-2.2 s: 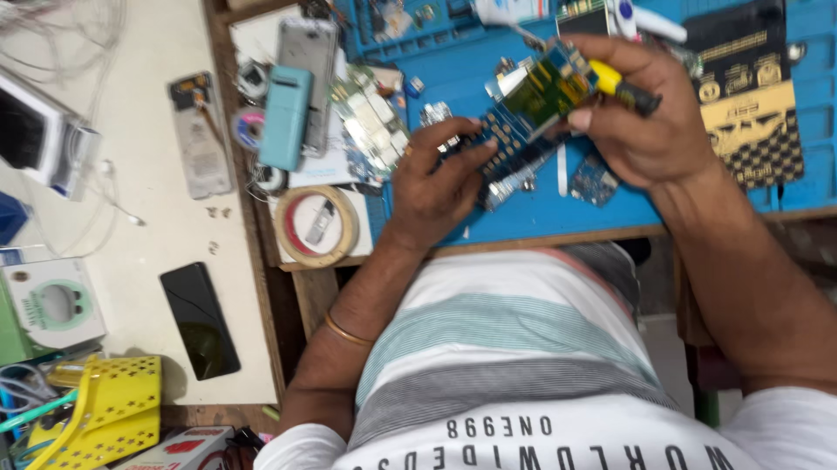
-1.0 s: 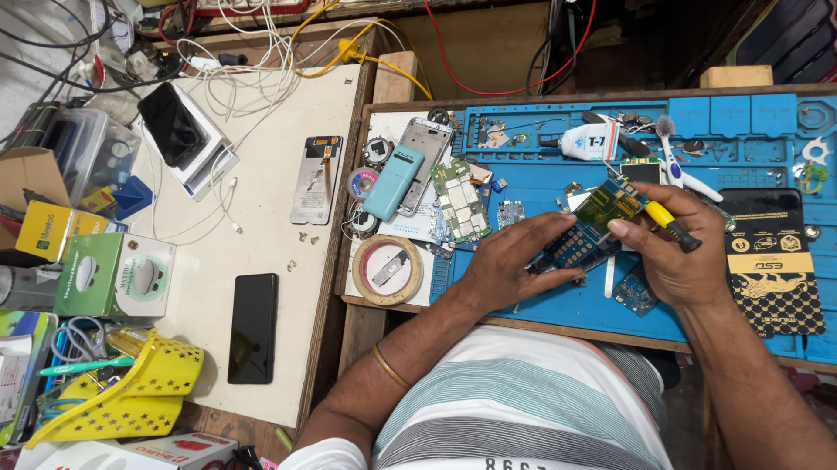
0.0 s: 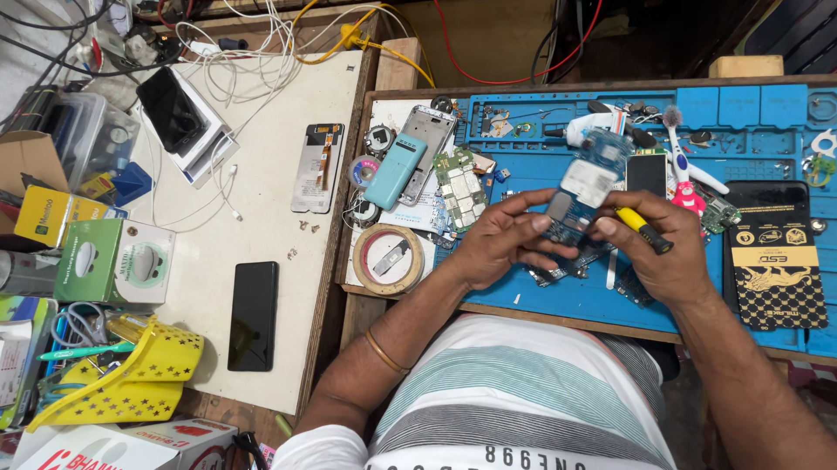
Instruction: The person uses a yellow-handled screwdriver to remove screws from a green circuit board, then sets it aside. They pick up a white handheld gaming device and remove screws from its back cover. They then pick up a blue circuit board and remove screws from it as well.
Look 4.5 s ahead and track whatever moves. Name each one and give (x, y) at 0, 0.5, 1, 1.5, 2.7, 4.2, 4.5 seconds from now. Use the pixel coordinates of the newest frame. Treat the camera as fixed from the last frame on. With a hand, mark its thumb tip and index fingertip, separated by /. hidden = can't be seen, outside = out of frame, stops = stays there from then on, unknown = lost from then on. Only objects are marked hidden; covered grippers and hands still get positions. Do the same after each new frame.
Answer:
blue circuit board: (585, 189) (593, 205) (586, 208) (585, 206) (577, 201) (580, 187) (583, 186)
left hand: (540, 219)/(560, 195) (562, 250)/(561, 183) (567, 261)/(563, 186) (568, 259)/(577, 227) (569, 263)/(571, 239) (564, 252)/(563, 226) (563, 250)/(563, 225)
right hand: (604, 223)/(598, 204) (603, 224)/(604, 224) (598, 227)/(597, 216) (598, 226)/(597, 215) (602, 223)/(597, 210) (599, 227)/(593, 216) (598, 229)/(594, 216)

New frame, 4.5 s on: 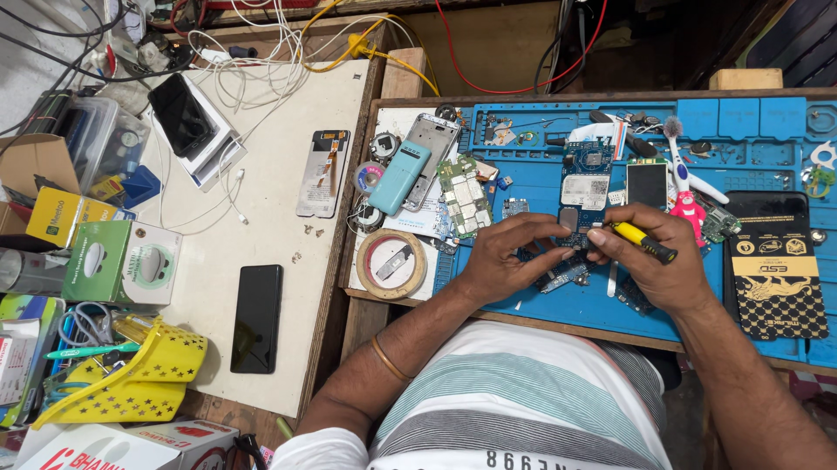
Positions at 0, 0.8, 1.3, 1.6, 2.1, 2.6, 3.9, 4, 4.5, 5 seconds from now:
blue circuit board: (585, 195) (585, 194) (581, 193) (579, 192) (575, 195) (576, 205) (578, 210) (578, 208) (577, 210) (567, 210)
yellow-handled screwdriver: (629, 232) (628, 232) (626, 231) (621, 234) (620, 241) (616, 240) (615, 238) (615, 238) (612, 240) (603, 243)
left hand: (564, 258)/(565, 233) (565, 257)/(566, 231) (565, 257)/(566, 231) (558, 257)/(553, 215) (557, 257)/(545, 202) (557, 248)/(548, 188) (555, 244)/(557, 207) (555, 245)/(553, 198) (556, 250)/(551, 192) (552, 250)/(543, 188)
right hand: (600, 237)/(596, 225) (598, 239)/(596, 228) (598, 236)/(594, 223) (600, 241)/(593, 223) (595, 247)/(592, 228) (587, 249)/(586, 232) (585, 249)/(584, 233) (584, 248)/(585, 234) (582, 247)/(580, 238) (574, 251)/(579, 249)

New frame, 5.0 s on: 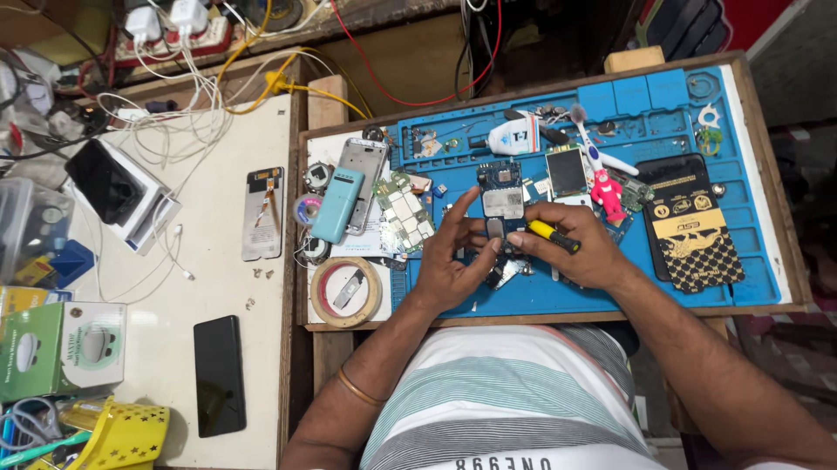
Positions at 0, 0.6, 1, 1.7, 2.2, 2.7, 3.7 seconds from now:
blue circuit board: (502, 205) (503, 202) (499, 202) (485, 219) (480, 222) (497, 206) (510, 193)
yellow-handled screwdriver: (541, 230) (541, 227) (539, 230) (529, 243) (532, 239) (543, 231) (562, 219)
left hand: (496, 245)/(474, 189) (498, 243)/(502, 220) (495, 241)/(499, 223) (486, 246)/(479, 233) (473, 252)/(464, 235) (502, 253)/(491, 225) (514, 252)/(510, 233)
right hand: (517, 243)/(522, 239) (515, 239)/(519, 240) (514, 238)/(513, 229) (504, 241)/(513, 225) (506, 232)/(514, 220) (513, 233)/(515, 227) (533, 219)/(528, 220)

